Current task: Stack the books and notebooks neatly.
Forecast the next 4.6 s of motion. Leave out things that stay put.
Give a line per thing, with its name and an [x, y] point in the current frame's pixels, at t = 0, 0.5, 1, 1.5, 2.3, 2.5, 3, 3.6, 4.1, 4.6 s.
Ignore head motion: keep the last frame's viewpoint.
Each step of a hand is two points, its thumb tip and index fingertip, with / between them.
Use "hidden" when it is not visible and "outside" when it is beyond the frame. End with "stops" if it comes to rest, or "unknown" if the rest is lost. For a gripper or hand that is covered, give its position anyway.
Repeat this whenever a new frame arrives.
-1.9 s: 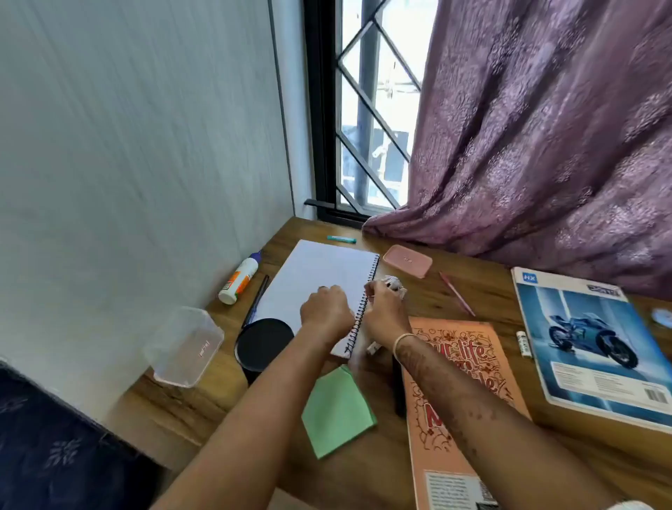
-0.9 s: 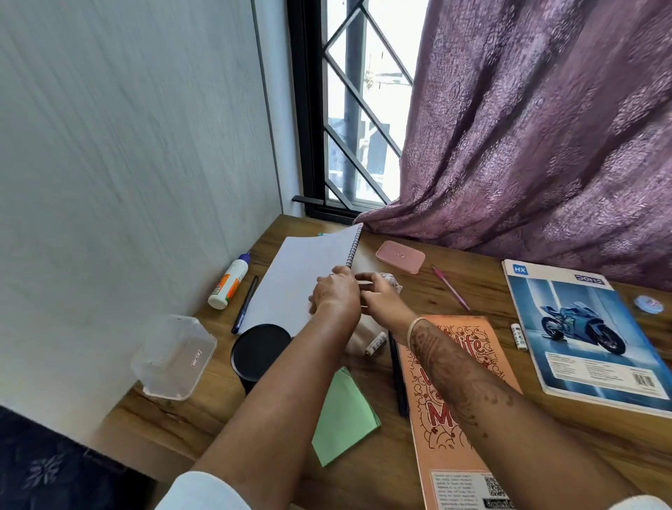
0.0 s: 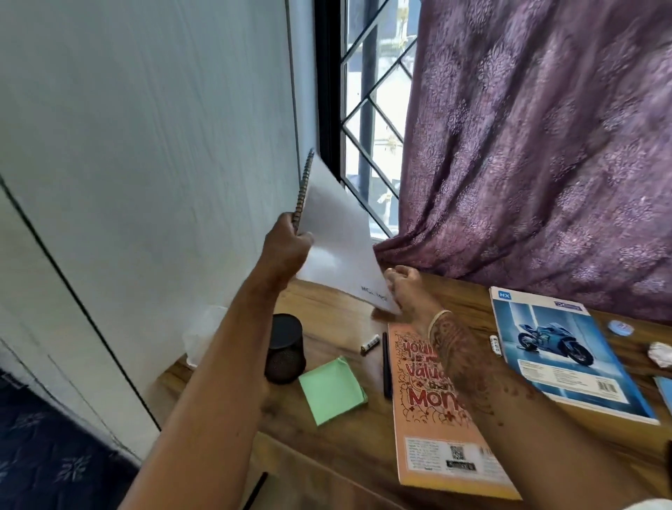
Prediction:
white spiral notebook: [338, 240] [383, 401] [369, 472] [340, 488] [362, 505] [389, 487] [470, 443] outside [638, 466] [590, 444]
orange notebook with sunset car cover: [436, 405] [436, 405] [454, 393] [451, 393] [454, 437] [486, 447] [543, 439] [537, 439] [502, 386] [479, 387]
blue motorcycle notebook: [556, 347] [556, 347] [556, 347] [556, 347] [556, 347] [556, 347] [556, 347] [556, 347] [573, 347] [553, 347]
left hand: [307, 235]/[303, 221] [324, 421]/[321, 395] [319, 487]/[314, 452] [285, 496]/[282, 454] [374, 471]/[375, 429] [412, 473]/[417, 436] [490, 457]/[494, 425] [532, 440]/[534, 433] [493, 390]/[481, 362] [462, 378]/[452, 359]
right hand: [384, 271]/[387, 270] [444, 423]/[447, 383] [486, 463]/[517, 456] [464, 460]/[503, 454] outside/[372, 478] outside/[401, 487] [669, 486]/[667, 456] [645, 467]/[645, 451] [606, 398]/[635, 402] [572, 386]/[617, 403]

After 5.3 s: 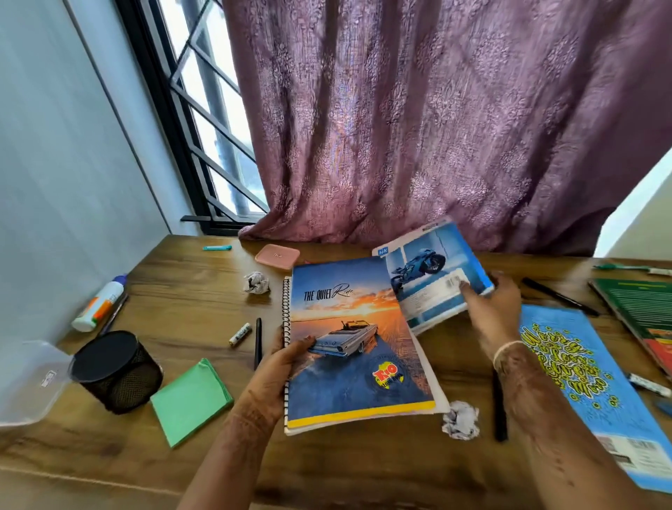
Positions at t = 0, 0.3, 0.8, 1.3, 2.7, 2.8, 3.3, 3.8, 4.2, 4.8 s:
white spiral notebook: [433, 381] [464, 378] [376, 421] [400, 451] [615, 503] [615, 506] [616, 492] outside outside outside
orange notebook with sunset car cover: [353, 339] [378, 330] [380, 405] [420, 439] [530, 486] [529, 488] [535, 474] [541, 443] [561, 431] [605, 443]
blue motorcycle notebook: [430, 273] [429, 250] [418, 306] [422, 324] [473, 375] [473, 376] [475, 363] [471, 369] [464, 386] [636, 321]
light blue Alpine skiing notebook: [583, 379] [583, 379] [583, 379] [583, 379] [581, 377] [580, 376] [605, 368] [563, 318] [526, 321] [562, 334]
left hand: [317, 343]/[313, 325] [342, 333]/[340, 315] [375, 318]/[373, 316] [402, 346]/[398, 329] [465, 373]/[453, 361] [464, 374]/[452, 364] [463, 362]/[451, 355] [523, 350]/[510, 324] [509, 342]/[508, 320] [501, 287]/[543, 313]
right hand: [459, 283]/[477, 279] [464, 244]/[463, 228] [401, 395]/[361, 365] [448, 390]/[440, 350] [603, 439]/outside [603, 438]/outside [670, 401]/outside [589, 352]/[568, 324] [599, 326]/[602, 317] [649, 378]/[651, 362]

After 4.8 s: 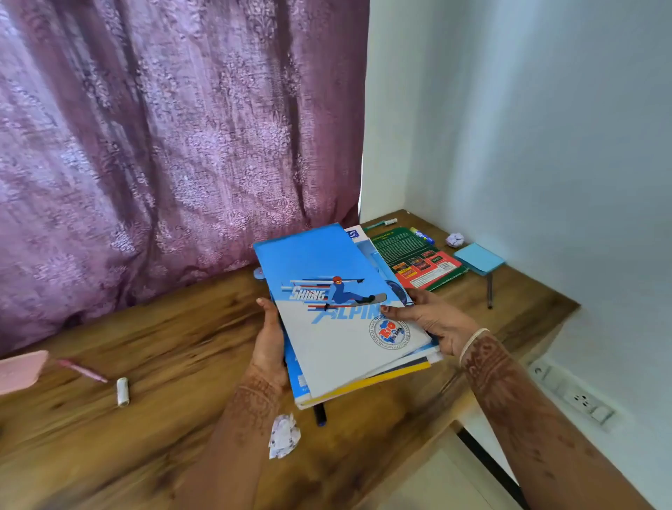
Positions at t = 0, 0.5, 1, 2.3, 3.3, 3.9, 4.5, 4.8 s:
white spiral notebook: [433, 359] [448, 326] [449, 313] [431, 309] [426, 311] [431, 308] [429, 333] [428, 349]
orange notebook with sunset car cover: [378, 378] [407, 344] [422, 327] [403, 326] [396, 323] [398, 322] [358, 345] [382, 366]
blue motorcycle notebook: [378, 268] [395, 255] [399, 256] [381, 255] [380, 256] [377, 256] [299, 351] [293, 374]
light blue Alpine skiing notebook: [336, 305] [360, 290] [372, 283] [356, 283] [352, 280] [354, 282] [323, 351] [321, 378]
green and red Illustrated Book of Why: [415, 259] [415, 259] [412, 258] hidden [410, 253] [376, 200] [338, 270] [339, 294]
left hand: [267, 294]/[312, 297] [345, 296]/[335, 291] [357, 289]/[344, 290] [341, 290]/[326, 295] [335, 285]/[322, 289] [337, 287]/[327, 287] [304, 290]/[299, 289] [308, 305]/[303, 302]
right hand: [380, 314]/[383, 299] [411, 267]/[411, 278] [421, 275]/[439, 259] unknown

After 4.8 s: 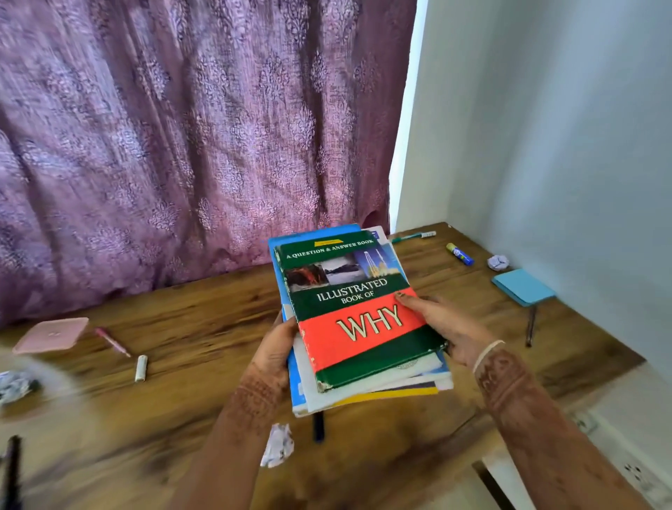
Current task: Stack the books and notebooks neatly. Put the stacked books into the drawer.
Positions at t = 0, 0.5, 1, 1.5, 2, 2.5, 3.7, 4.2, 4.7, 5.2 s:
white spiral notebook: [444, 384] [500, 406] [461, 427] outside outside outside outside stops
orange notebook with sunset car cover: [388, 394] [438, 418] [413, 466] outside outside outside outside stops
blue motorcycle notebook: [295, 384] [337, 405] [447, 406] outside outside outside [233, 490] stops
light blue Alpine skiing notebook: [320, 395] [396, 413] [382, 475] outside outside outside outside stops
green and red Illustrated Book of Why: [355, 307] [401, 320] [348, 369] [177, 500] outside outside outside stops
wooden desk drawer: [494, 442] [494, 442] [494, 442] [494, 442] [494, 442] [494, 442] [473, 421] [453, 424] [451, 417] [453, 418]
left hand: [319, 315]/[318, 310] [326, 300]/[365, 306] [314, 388]/[295, 377] outside outside outside outside/[391, 464] outside/[387, 473] outside/[389, 471] outside/[387, 466]
right hand: [392, 298]/[396, 308] [441, 313]/[443, 306] [398, 360]/[381, 340] [230, 487]/[243, 454] outside/[202, 489] outside/[184, 494] [479, 487]/[458, 471] [463, 459]/[442, 455] [469, 460]/[444, 457] [477, 471]/[452, 470]

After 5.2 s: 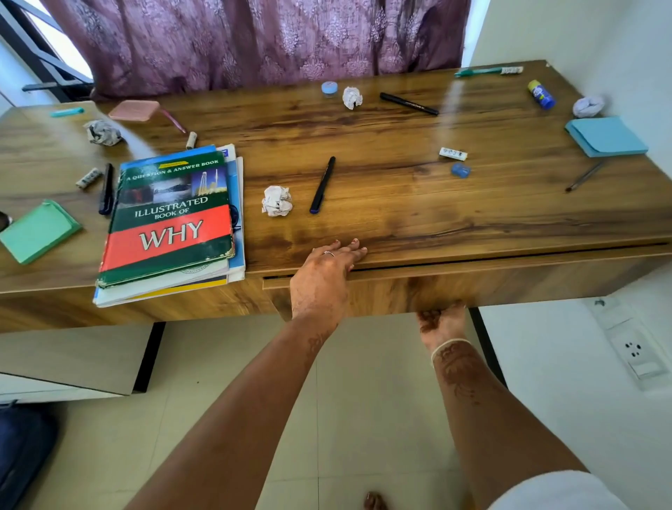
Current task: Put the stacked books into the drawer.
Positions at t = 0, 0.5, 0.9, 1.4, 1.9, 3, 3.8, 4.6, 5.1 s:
white spiral notebook: [236, 276] [236, 276] [236, 276] [236, 276] [236, 276] [258, 273] [246, 306] outside [632, 477]
orange notebook with sunset car cover: [184, 287] [184, 287] [184, 287] [184, 287] [184, 287] [206, 280] [176, 312] outside [549, 461]
blue motorcycle notebook: [237, 216] [237, 216] [237, 216] [237, 216] [237, 216] [196, 160] [24, 193] outside [644, 453]
light blue Alpine skiing notebook: [160, 283] [160, 283] [160, 283] [160, 283] [160, 283] [175, 274] [123, 304] outside [510, 447]
green and red Illustrated Book of Why: [169, 218] [169, 218] [169, 218] [169, 218] [169, 218] [163, 210] [120, 210] [459, 425] [519, 380]
wooden desk drawer: [467, 282] [487, 328] [488, 355] [501, 376] [447, 359] stops
left hand: [340, 265]/[361, 238] [395, 321]/[393, 313] [395, 386]/[392, 374] [395, 413]/[397, 400] [332, 344]/[340, 321] [129, 244]/[124, 250] [51, 255]/[70, 234] [377, 479]/[384, 444] [462, 407]/[452, 390]
right hand: [455, 290]/[435, 290] [474, 353]/[454, 351] [497, 394]/[511, 392] [427, 410]/[430, 393] [368, 333]/[368, 306] [203, 232]/[237, 228] [174, 250]/[189, 261] outside/[496, 427] [621, 434]/[584, 416]

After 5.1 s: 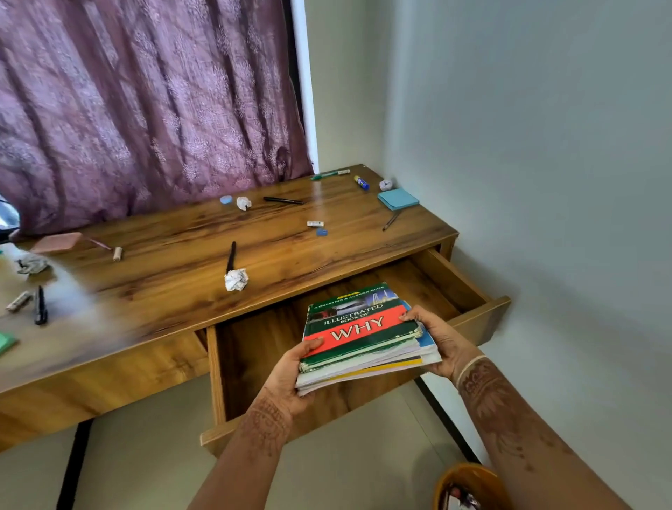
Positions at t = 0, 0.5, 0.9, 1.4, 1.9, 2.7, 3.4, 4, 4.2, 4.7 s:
white spiral notebook: [430, 359] [425, 318] [413, 329] [400, 341] [388, 352] stops
orange notebook with sunset car cover: [388, 366] [390, 327] [417, 326] hidden hidden hidden hidden hidden hidden hidden
blue motorcycle notebook: [425, 340] [420, 310] hidden hidden hidden hidden hidden hidden hidden hidden
light blue Alpine skiing notebook: [362, 362] [373, 324] [396, 329] [409, 341] [412, 343] [388, 334] [389, 334] [393, 339] [393, 339] [384, 327]
green and red Illustrated Book of Why: [355, 322] [362, 291] [381, 294] [403, 294] [404, 298] [411, 301] stops
left hand: [327, 345]/[332, 350] [347, 304]/[341, 314] [371, 309]/[359, 315] [392, 325]/[377, 320] [396, 333]/[385, 322] [384, 309]/[362, 298] [380, 314]/[361, 300] [389, 318]/[373, 303] [389, 318]/[375, 303] [377, 328]/[367, 315]
right hand: [394, 322]/[385, 326] [391, 288]/[398, 299] [406, 288]/[419, 288] [432, 295]/[432, 292] [417, 314]/[415, 282] [427, 320]/[424, 287] [424, 305]/[426, 287] [423, 308]/[420, 291] [424, 306]/[420, 293] [425, 308]/[421, 299]

